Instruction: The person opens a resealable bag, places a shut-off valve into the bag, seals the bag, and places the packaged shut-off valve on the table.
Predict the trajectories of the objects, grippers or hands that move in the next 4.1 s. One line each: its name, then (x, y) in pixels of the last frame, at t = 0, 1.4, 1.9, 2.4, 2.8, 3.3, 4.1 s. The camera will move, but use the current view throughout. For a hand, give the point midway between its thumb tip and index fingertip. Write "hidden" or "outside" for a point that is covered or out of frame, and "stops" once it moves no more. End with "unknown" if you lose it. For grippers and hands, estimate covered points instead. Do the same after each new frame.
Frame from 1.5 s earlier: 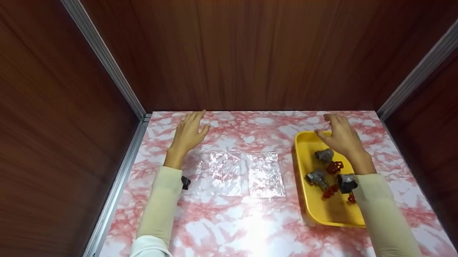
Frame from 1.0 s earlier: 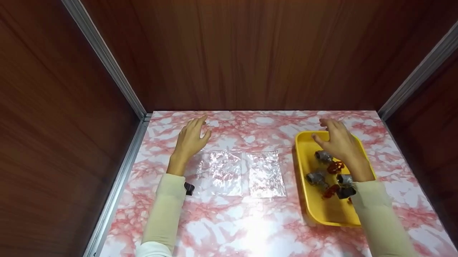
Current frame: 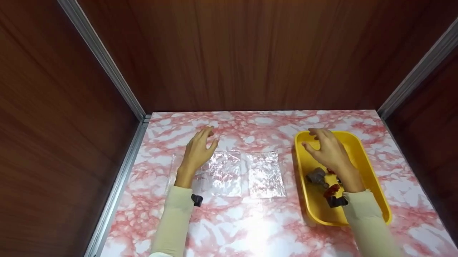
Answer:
left hand: (220, 131) (235, 146) (241, 151) (249, 160) (253, 164) stops
right hand: (309, 135) (290, 149) (285, 154) (283, 158) (281, 159) (280, 164) (282, 166)

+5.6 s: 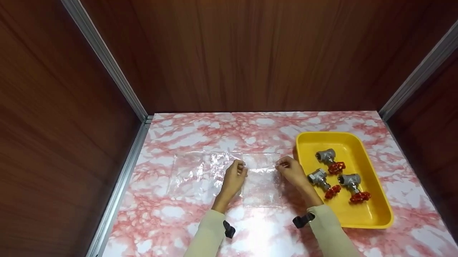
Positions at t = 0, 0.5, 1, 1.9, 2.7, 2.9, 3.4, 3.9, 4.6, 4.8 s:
clear resealable plastic bag: (262, 180) (262, 178) (263, 176) (264, 166) (263, 164) (262, 164) (261, 163) (260, 165) (263, 166) (263, 168)
left hand: (250, 164) (250, 161) (252, 158) (259, 158) (265, 152) (264, 151) (263, 153) (263, 157) (266, 160) (263, 162)
right hand: (281, 164) (281, 163) (284, 159) (280, 161) (273, 167) (272, 168) (269, 171) (269, 160) (271, 161) (272, 162)

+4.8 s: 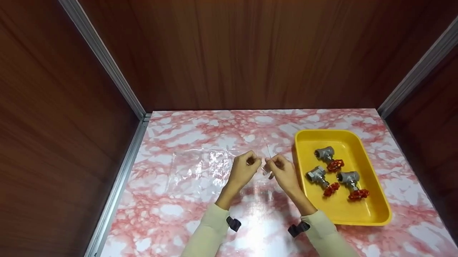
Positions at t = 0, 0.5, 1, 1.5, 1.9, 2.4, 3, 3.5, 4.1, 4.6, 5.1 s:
left hand: (262, 159) (255, 158) (253, 158) (255, 157) (260, 159) (262, 167) stops
right hand: (271, 160) (278, 161) (281, 162) (278, 163) (277, 163) (277, 163) (280, 160) (289, 157) (303, 153) (312, 155) (317, 157)

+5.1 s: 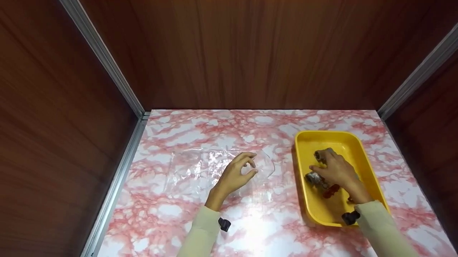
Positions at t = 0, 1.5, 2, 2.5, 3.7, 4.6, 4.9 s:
metal shut-off valve with red handwheel: (321, 183) (320, 180) (320, 179) (321, 178) (322, 174) (313, 165) (307, 164)
right hand: (317, 158) (314, 174) (316, 176) (315, 172) (317, 170) (310, 164) (304, 163)

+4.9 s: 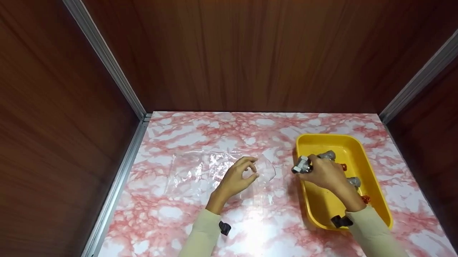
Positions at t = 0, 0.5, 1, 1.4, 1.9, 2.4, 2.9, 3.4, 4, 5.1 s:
clear resealable plastic bag: (262, 178) (262, 179) (264, 180) (264, 180) (264, 180) (264, 181) (264, 182) (263, 183) (262, 186) (261, 190)
metal shut-off valve with red handwheel: (308, 168) (304, 166) (299, 166) (293, 165) (284, 166) (278, 167) (277, 168) (276, 170) (274, 174) (268, 180)
left hand: (260, 172) (261, 173) (264, 173) (266, 173) (265, 172) (265, 172) (265, 173) (265, 174) (268, 177) (269, 179)
right hand: (306, 167) (301, 165) (297, 165) (291, 165) (281, 165) (276, 167) (276, 169) (276, 171) (274, 174) (273, 177)

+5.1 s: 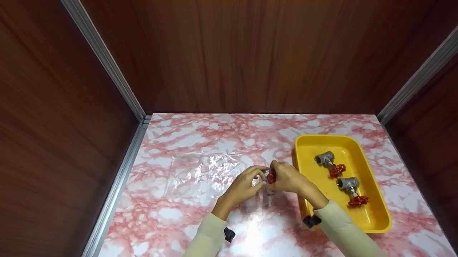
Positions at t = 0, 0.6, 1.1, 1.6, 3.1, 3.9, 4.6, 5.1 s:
metal shut-off valve with red handwheel: (268, 181) (266, 183) (267, 183) (267, 184) (269, 185) (264, 186) (263, 190) (262, 191)
left hand: (268, 180) (268, 183) (269, 182) (269, 181) (270, 169) (262, 172) (258, 172) (256, 171)

